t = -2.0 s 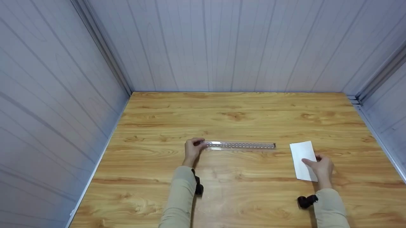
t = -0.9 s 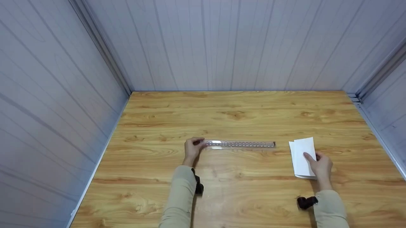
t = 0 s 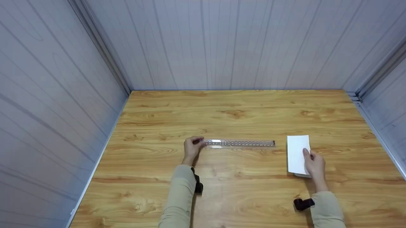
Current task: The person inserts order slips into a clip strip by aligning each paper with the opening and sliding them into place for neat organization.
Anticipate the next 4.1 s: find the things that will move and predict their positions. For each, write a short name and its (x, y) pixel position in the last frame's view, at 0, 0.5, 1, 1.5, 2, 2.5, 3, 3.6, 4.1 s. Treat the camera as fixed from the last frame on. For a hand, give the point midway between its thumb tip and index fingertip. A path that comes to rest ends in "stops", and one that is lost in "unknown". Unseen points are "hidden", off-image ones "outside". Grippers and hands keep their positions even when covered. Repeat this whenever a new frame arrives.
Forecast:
white paper order slip: (298, 155) (291, 159) (285, 161) (282, 161) (278, 160) (275, 159) (273, 158) (270, 158) (268, 157)
right hand: (305, 153) (297, 156) (289, 158) (286, 158) (282, 157) (279, 157) (278, 156) (272, 156) (271, 155)

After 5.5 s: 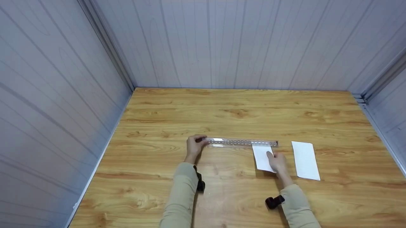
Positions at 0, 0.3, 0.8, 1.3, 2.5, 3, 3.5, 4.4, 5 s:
white paper order slip: (263, 157) (262, 157) (258, 157) (254, 156) (245, 157) (243, 156) (240, 156) (236, 156) (233, 156)
right hand: (267, 155) (265, 155) (262, 155) (256, 155) (248, 155) (245, 154) (243, 155) (239, 154) (236, 153)

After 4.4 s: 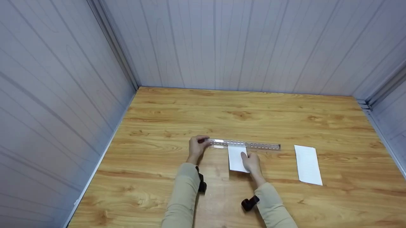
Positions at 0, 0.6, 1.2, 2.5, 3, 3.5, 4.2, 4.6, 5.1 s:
white paper order slip: (238, 158) (235, 158) (232, 157) (226, 157) (223, 157) (221, 157) (219, 156) (217, 156) (215, 156)
right hand: (241, 156) (238, 155) (236, 155) (229, 154) (226, 154) (224, 154) (221, 154) stops

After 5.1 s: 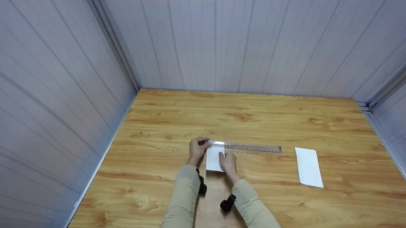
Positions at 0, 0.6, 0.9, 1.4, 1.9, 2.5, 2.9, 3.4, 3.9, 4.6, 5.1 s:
right hand: (219, 155) (218, 155) (218, 154) (217, 155) (216, 154) (217, 158) (224, 158) (237, 158) (254, 156) (273, 157) (284, 158)

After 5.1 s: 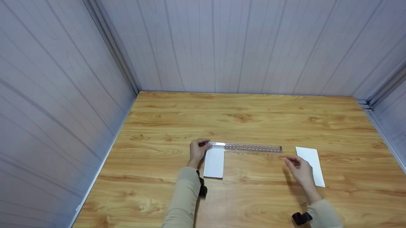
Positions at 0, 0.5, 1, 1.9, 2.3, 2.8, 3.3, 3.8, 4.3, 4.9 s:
right hand: (284, 157) (299, 156) (308, 155) (310, 160) (310, 161) (311, 162) (312, 161) (313, 162) (315, 160) (314, 157)

